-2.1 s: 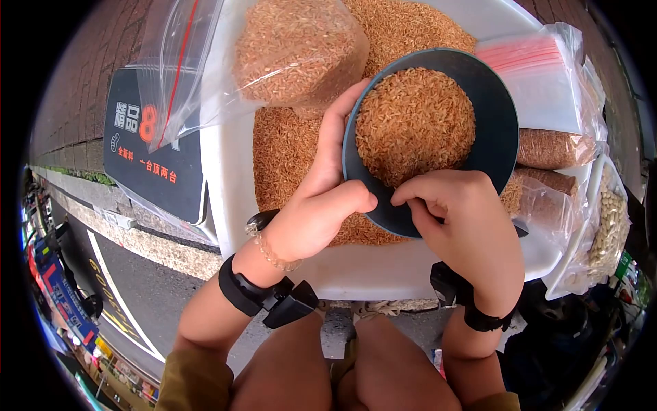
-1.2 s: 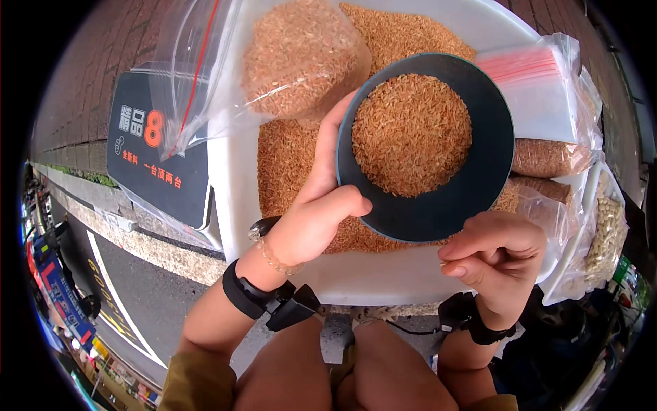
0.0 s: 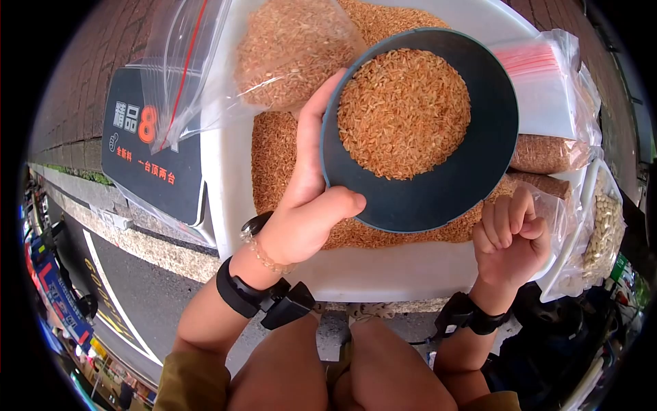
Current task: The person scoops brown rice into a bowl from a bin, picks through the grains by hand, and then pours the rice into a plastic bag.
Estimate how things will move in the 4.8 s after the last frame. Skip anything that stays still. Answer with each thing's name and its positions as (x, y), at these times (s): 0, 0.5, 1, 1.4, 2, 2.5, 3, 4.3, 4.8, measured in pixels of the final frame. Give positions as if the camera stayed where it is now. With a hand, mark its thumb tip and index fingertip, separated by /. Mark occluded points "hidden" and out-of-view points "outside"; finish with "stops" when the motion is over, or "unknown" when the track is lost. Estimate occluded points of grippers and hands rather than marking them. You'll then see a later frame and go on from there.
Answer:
dark teal bowl of brown rice: (419, 129) (419, 129) (419, 128) (424, 133) (420, 121) (419, 123) (429, 126) (435, 141) (433, 141)
right hand: (525, 221)/(520, 226) (518, 213)/(513, 219) (514, 193)/(502, 201) (467, 181)/(497, 138) (471, 172)/(500, 126) (476, 173)/(496, 128) (478, 179)/(491, 129) (455, 158)/(465, 142) (438, 139)/(443, 132)

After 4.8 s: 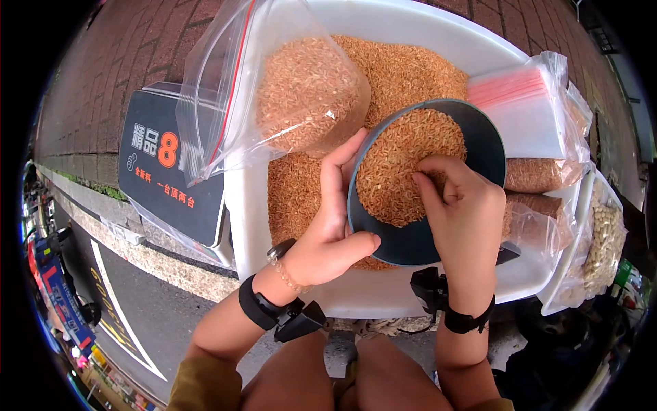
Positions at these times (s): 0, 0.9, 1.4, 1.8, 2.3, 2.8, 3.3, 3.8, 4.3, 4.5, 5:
dark teal bowl of brown rice: (425, 179) (426, 180) (416, 169) (411, 165) (410, 164) (414, 164) (420, 170) (419, 169) (422, 172) (421, 173) (413, 169)
left hand: (375, 235)/(357, 132) (374, 236)/(358, 132) (360, 230)/(343, 134) (356, 228)/(340, 137) (358, 228)/(339, 136) (369, 226)/(339, 129) (374, 230)/(349, 124) (375, 227)/(347, 124) (369, 230)/(351, 121) (369, 228)/(351, 121) (360, 222)/(347, 124)
right hand: (430, 175)/(435, 169) (435, 185)/(442, 182) (498, 229)/(509, 228) (501, 245)/(505, 242) (515, 240)/(509, 240) (499, 190)/(492, 193) (481, 186)/(483, 185) (483, 176)/(473, 172) (481, 180)/(475, 169) (483, 180)/(478, 161) (454, 190)/(462, 158)

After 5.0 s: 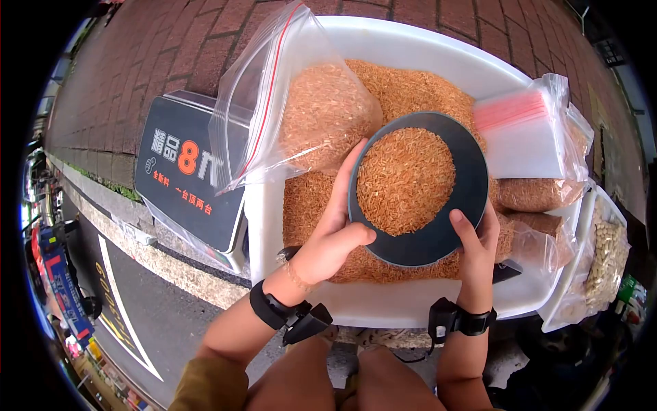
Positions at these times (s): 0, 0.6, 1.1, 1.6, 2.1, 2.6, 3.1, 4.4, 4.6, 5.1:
dark teal bowl of brown rice: (418, 189) (421, 190) (424, 194) (426, 189) (425, 186) (430, 188) (428, 189) (427, 193) (433, 197) (433, 199)
left hand: (369, 236)/(360, 147) (369, 233)/(359, 142) (382, 239)/(370, 150) (375, 236)/(365, 150) (377, 243)/(362, 159) (398, 250)/(370, 147) (380, 248)/(359, 163) (376, 249)/(363, 157) (383, 245)/(374, 146) (387, 247)/(381, 148)
right hand: (455, 209)/(464, 180) (458, 220)/(469, 180) (460, 220)/(467, 188) (462, 220)/(473, 189) (470, 223)/(477, 186) (470, 226)/(477, 188) (474, 230)/(484, 189) (481, 223)/(484, 186) (491, 217)/(508, 191) (464, 174)/(466, 158)

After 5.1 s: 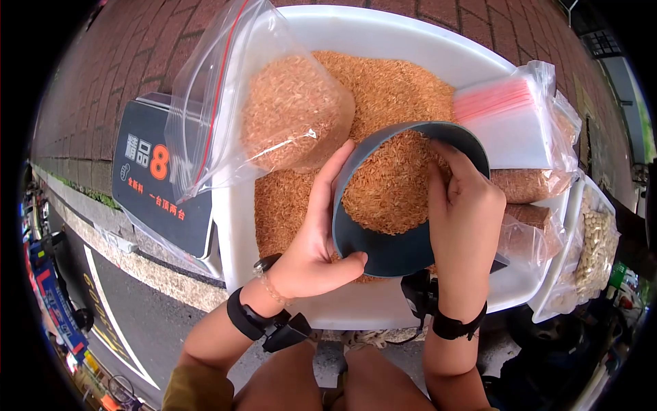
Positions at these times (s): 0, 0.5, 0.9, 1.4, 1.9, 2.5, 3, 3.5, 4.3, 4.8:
dark teal bowl of brown rice: (409, 196) (407, 197) (407, 197) (406, 197) (407, 195) (399, 186) (409, 198) (408, 199) (394, 181) (394, 180)
left hand: (360, 250)/(349, 143) (360, 251)/(349, 145) (360, 250)/(349, 143) (357, 247)/(344, 140) (356, 248)/(343, 142) (352, 246)/(335, 149) (363, 247)/(350, 143) (365, 248)/(350, 145) (347, 245)/(326, 157) (352, 243)/(325, 155)
right hand: (443, 168)/(444, 150) (441, 160)/(441, 151) (438, 168)/(443, 166) (434, 213)/(447, 215) (427, 223)/(436, 222) (486, 273)/(468, 287) (447, 180)/(455, 167) (446, 168)/(448, 164) (500, 257)/(493, 263) (519, 213)/(509, 235)

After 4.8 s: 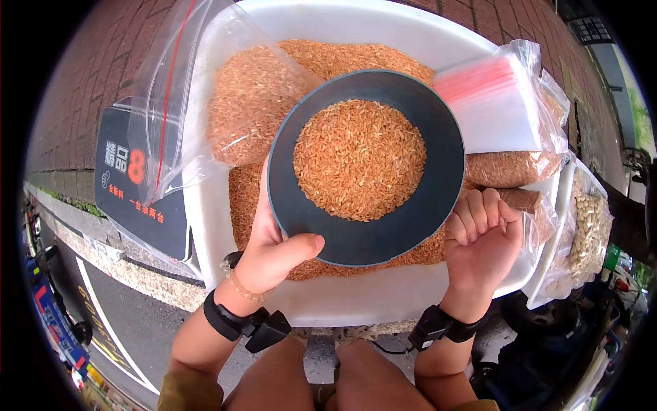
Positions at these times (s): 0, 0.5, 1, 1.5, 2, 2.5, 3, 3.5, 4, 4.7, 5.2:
dark teal bowl of brown rice: (366, 167) (366, 168) (364, 167) (364, 168) (365, 168) (366, 172) (373, 184) (370, 190) (367, 185) (374, 176) (373, 177)
right hand: (507, 198)/(497, 221) outside/(465, 384) outside outside/(448, 410) outside/(450, 396) (443, 221)/(454, 211) (421, 190)/(423, 181) (418, 188)/(418, 185) (419, 198)/(420, 191) (487, 260)/(466, 253) (466, 256)/(440, 267)

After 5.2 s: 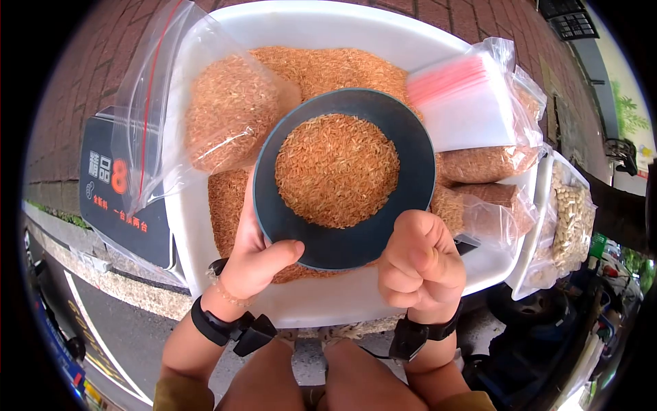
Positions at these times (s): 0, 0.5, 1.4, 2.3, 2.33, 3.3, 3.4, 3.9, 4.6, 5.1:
dark teal bowl of brown rice: (344, 179) (344, 178) (337, 178) (343, 190) (343, 191) (346, 193) (344, 193) (339, 191) (341, 187) (335, 184)
left hand: (299, 244)/(276, 158) (297, 242)/(273, 159) (297, 242)/(273, 147) (301, 248)/(281, 147) (301, 248)/(281, 146) (302, 248)/(286, 147) (302, 253)/(287, 148) (300, 248)/(279, 145) (299, 246)/(282, 144) (294, 246)/(277, 147)
right hand: (432, 250)/(407, 262) (425, 224)/(391, 221) (409, 238)/(414, 232) (335, 200)/(335, 178) (332, 196)/(332, 177) (325, 189)/(327, 180) (337, 195)/(340, 189) (352, 216)/(362, 219) (375, 206)/(375, 201) (502, 196)/(485, 213)

